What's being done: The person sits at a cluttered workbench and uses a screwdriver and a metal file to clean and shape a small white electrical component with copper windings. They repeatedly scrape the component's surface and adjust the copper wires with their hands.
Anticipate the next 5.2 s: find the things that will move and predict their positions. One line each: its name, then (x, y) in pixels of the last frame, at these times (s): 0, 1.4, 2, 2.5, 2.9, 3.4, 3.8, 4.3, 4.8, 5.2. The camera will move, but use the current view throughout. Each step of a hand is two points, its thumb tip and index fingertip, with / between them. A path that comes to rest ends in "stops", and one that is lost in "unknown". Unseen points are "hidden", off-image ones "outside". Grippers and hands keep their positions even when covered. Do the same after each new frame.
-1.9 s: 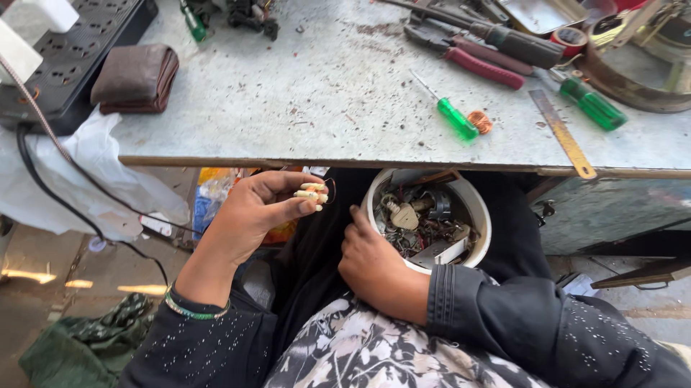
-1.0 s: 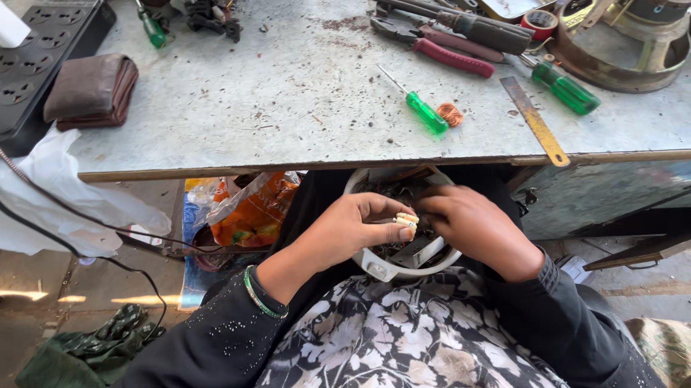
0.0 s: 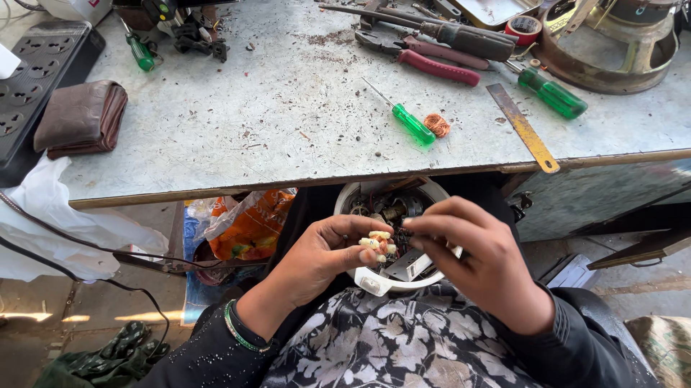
small white component with copper windings: (378, 245) (385, 257) (387, 256) (373, 248) (336, 237) (314, 246) (319, 245) (323, 235) (323, 235) (331, 235)
small bright green screwdriver: (404, 115) (404, 115) (404, 115) (405, 112) (453, 197) (401, 274) (400, 273) (384, 272) (380, 272) (381, 280)
left hand: (374, 253)/(388, 232) (375, 267)/(392, 236) (389, 278)/(394, 242) (363, 256)/(381, 226) (323, 251)/(336, 213) (306, 265)/(314, 217) (316, 265)/(316, 218) (321, 253)/(324, 210) (315, 249)/(322, 208) (320, 249)/(330, 207)
right hand: (416, 243)/(408, 222) (421, 247)/(413, 221) (404, 266)/(407, 239) (417, 133)/(420, 95) (468, 228)/(455, 192) (438, 290)/(414, 250) (438, 286)/(414, 255) (404, 296)/(385, 254) (395, 292)/(377, 257) (397, 300)/(379, 265)

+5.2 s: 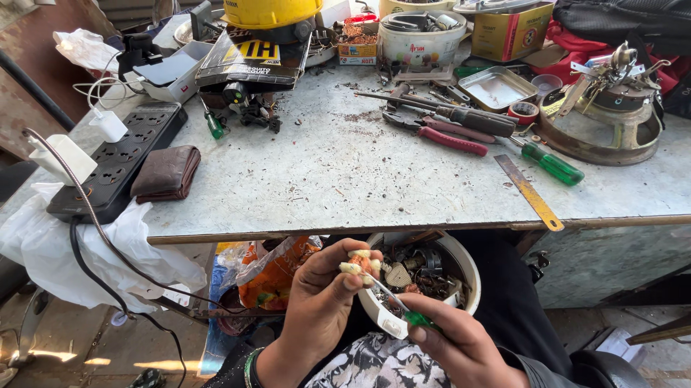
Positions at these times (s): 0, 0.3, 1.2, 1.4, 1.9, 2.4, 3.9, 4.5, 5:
small white component with copper windings: (362, 266) (366, 274) (310, 219) (349, 241) (363, 255) (372, 258) (374, 269) (383, 274) (271, 240)
small bright green screwdriver: (403, 308) (398, 319) (457, 231) (460, 191) (468, 188) stops
flat yellow metal file blade: (529, 193) (529, 193) (529, 193) (529, 193) (527, 203) (421, 268) (401, 273) (395, 280) (403, 260)
left hand: (353, 276)/(362, 244) (348, 279)/(369, 253) (302, 231)/(308, 208) (338, 251)/(350, 226) (350, 261)/(365, 234) (364, 269)/(371, 240) (373, 279)/(375, 252) (379, 284)/(382, 257) (270, 268)/(260, 237)
right hand: (416, 332)/(400, 299) (427, 336)/(392, 322) (465, 245)/(452, 215) (462, 201)/(468, 176) (529, 231)/(530, 203) (449, 301)/(442, 272) (430, 308)/(421, 278) (424, 311)/(418, 282) (430, 300)/(423, 276)

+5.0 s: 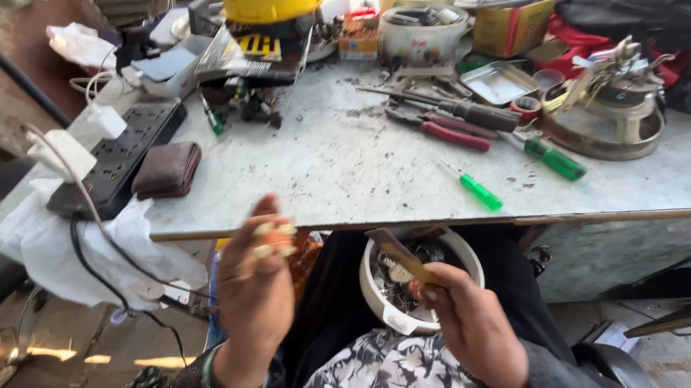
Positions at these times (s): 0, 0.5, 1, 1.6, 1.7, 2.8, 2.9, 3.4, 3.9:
small white component with copper windings: (275, 239) (361, 280) (299, 228) (356, 278) (363, 275) (324, 176) (327, 200) (401, 242) (419, 257)
flat yellow metal file blade: (405, 259) (393, 292) (386, 279) (391, 292) (388, 288) (399, 277) (438, 254) (426, 208) (426, 208)
left hand: (274, 267)/(264, 236) (366, 303)/(367, 263) (305, 250)/(307, 225) (355, 302)/(363, 264) (361, 298)/(367, 262) (335, 204)/(339, 178) (327, 217)/(330, 184) (392, 254)/(404, 223) (422, 274)/(427, 244)
right hand: (432, 299)/(426, 275) (426, 318)/(425, 296) (424, 310)/(414, 282) (428, 318)/(425, 297) (427, 317)/(421, 292) (437, 298)/(421, 268) (453, 280)/(434, 251) (435, 240)/(436, 216) (434, 267)/(434, 253)

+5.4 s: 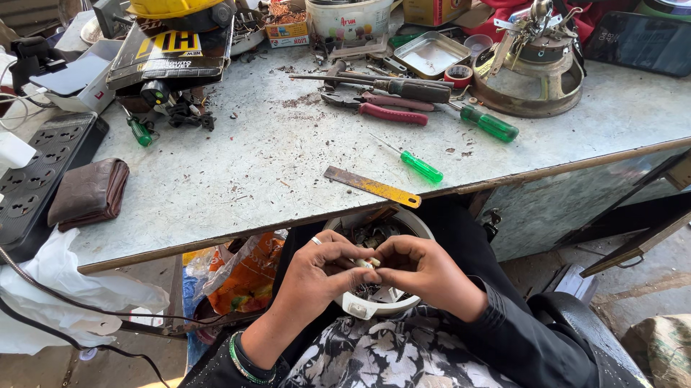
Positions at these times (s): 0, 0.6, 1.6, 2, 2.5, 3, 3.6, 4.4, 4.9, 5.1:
small white component with copper windings: (367, 264) (373, 261) (375, 255) (368, 252) (365, 248) (317, 217) (351, 239) (349, 233) (348, 239) (350, 241)
small bright green screwdriver: (411, 162) (411, 162) (411, 162) (411, 162) (411, 162) (411, 162) (411, 162) (430, 185) (411, 241) (413, 240)
left hand: (372, 276)/(374, 256) (371, 277)/(374, 247) (364, 266)/(371, 241) (360, 257)/(369, 235) (354, 250)/(362, 235) (306, 216)/(326, 212) (348, 246)/(351, 226) (339, 241)/(355, 220) (341, 247)/(355, 225) (343, 250)/(359, 229)
right hand: (377, 274)/(372, 261) (383, 257)/(378, 257) (388, 252)/(387, 252) (380, 268)/(375, 242) (389, 262)/(383, 250) (380, 269)/(374, 260) (381, 272)/(376, 259) (440, 193)/(422, 176) (436, 253)/(405, 229) (439, 252)/(408, 229)

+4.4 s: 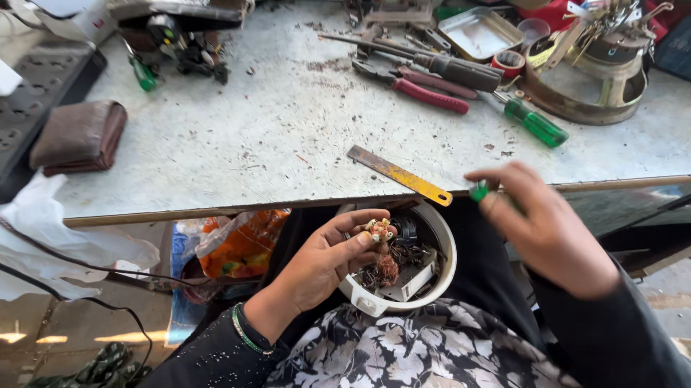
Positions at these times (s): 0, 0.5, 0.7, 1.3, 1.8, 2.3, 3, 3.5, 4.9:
small white component with copper windings: (378, 231) (376, 238) (379, 240) (377, 245) (370, 235) (367, 252) (372, 258) (377, 277) (383, 256)
small bright green screwdriver: (479, 191) (445, 248) (446, 246) (431, 253) (421, 256) (409, 278) (412, 271) (431, 294) (467, 279)
left hand: (368, 239)/(385, 216) (370, 247)/(385, 222) (372, 251)/(388, 227) (372, 257)/(388, 232) (369, 252)/(380, 225) (376, 268)/(383, 233) (382, 262)/(388, 246) (401, 282)/(397, 272) (383, 274)/(394, 239)
right hand: (494, 204)/(474, 180) (475, 268)/(444, 236) (477, 267)/(446, 236) (455, 274)/(431, 247) (435, 274)/(420, 244) (418, 290)/(400, 264) (436, 296)/(410, 260) (439, 314)/(419, 278) (492, 305)/(454, 270)

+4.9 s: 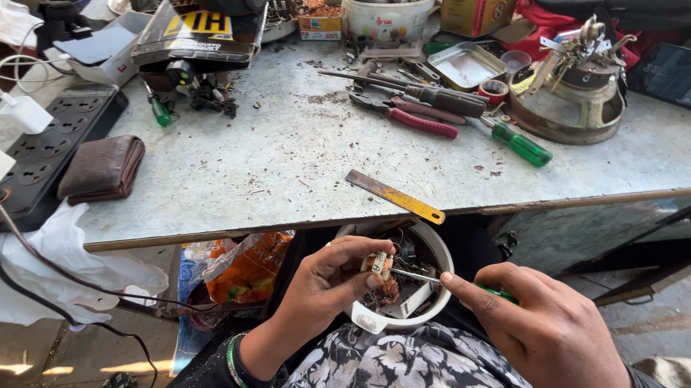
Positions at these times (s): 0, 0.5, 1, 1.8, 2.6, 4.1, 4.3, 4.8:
small bright green screwdriver: (459, 286) (443, 287) (449, 290) (449, 283) (431, 285) (427, 290) (443, 282) (428, 285)
left hand: (378, 282)/(388, 249) (378, 282)/(389, 252) (374, 280)/(382, 247) (383, 286)/(388, 251) (372, 276)/(381, 244) (366, 264)/(371, 235) (375, 267)/(377, 235) (368, 270)/(371, 241)
right hand: (484, 310)/(445, 277) (473, 316)/(442, 278) (481, 314)/(451, 280) (484, 315)/(451, 276) (443, 309)/(428, 275) (424, 307)/(413, 271) (454, 306)/(436, 271) (437, 305)/(420, 274)

